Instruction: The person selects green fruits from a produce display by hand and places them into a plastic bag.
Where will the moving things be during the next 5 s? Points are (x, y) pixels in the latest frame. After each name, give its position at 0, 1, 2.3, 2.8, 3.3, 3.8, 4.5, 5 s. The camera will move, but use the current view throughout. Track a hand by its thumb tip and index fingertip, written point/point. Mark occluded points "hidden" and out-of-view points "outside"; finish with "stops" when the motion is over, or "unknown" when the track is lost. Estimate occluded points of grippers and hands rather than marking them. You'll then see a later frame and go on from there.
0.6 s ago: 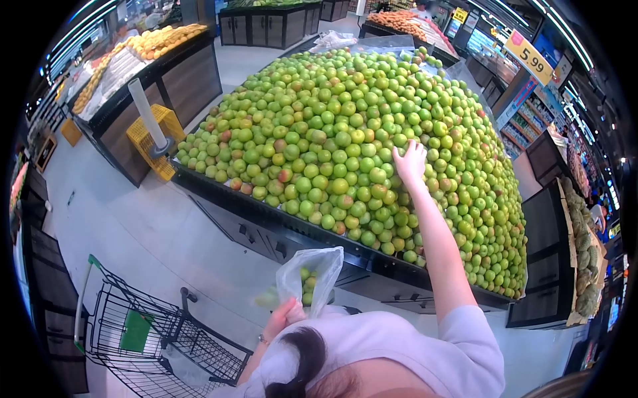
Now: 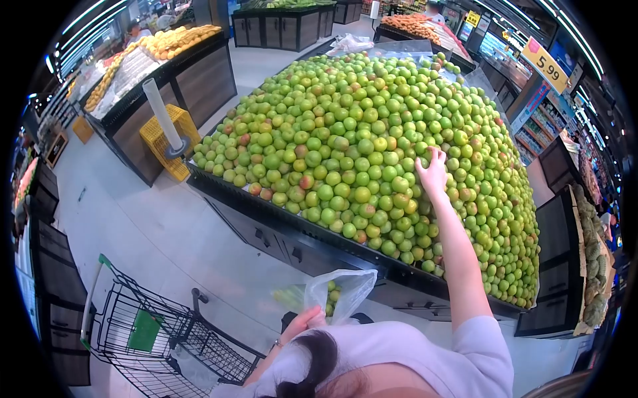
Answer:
clear plastic bag of green fruits: (337, 295) (350, 302) (454, 380) (468, 357) (492, 321) (500, 313) (510, 323) (508, 331)
bagged green produce: (289, 297) (303, 300) (461, 367) (474, 341) (474, 307) (487, 311) (503, 311) (499, 322)
handful of green and reddish fruits: (427, 159) (461, 154) (442, 379) hidden hidden hidden hidden hidden
handful of round green fruits: hidden hidden hidden hidden hidden (526, 211) (529, 214) (540, 215)
left hand: (315, 305)/(319, 313) (329, 307)/(317, 323) (460, 378)/(458, 386) (481, 352)/(480, 358) (482, 321)/(478, 329) (491, 317)/(491, 329) (500, 324)/(503, 334) (498, 334)/(500, 345)
right hand: (417, 160)/(431, 148) (476, 145)/(468, 144) (451, 370)/(438, 377) (458, 350)/(453, 349) (545, 274)/(538, 271) (526, 217)/(529, 207) (528, 220)/(532, 209) (545, 208)/(539, 204)

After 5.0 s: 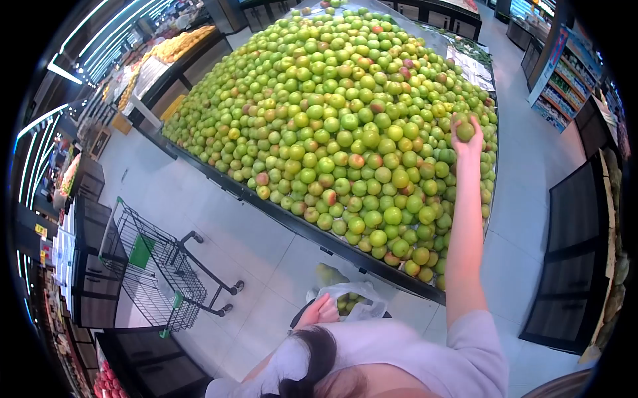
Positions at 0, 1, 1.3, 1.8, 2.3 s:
clear plastic bag of green fruits: (353, 301) (235, 351) (235, 346) (244, 329) (239, 312)
bagged green produce: (330, 276) (212, 343) (202, 353) (207, 329) hidden
handful of round green fruits: (465, 130) (249, 342) (251, 345) hidden hidden
left hand: (325, 294)/(320, 311) (225, 343)/(227, 355) (215, 346)/(215, 361) (213, 328)/(226, 327) (210, 315)/(216, 326)
right hand: (468, 117)/(463, 114) (244, 347)/(241, 342) (248, 354)/(251, 345) (237, 329)/(239, 322) (275, 322)/(259, 311)

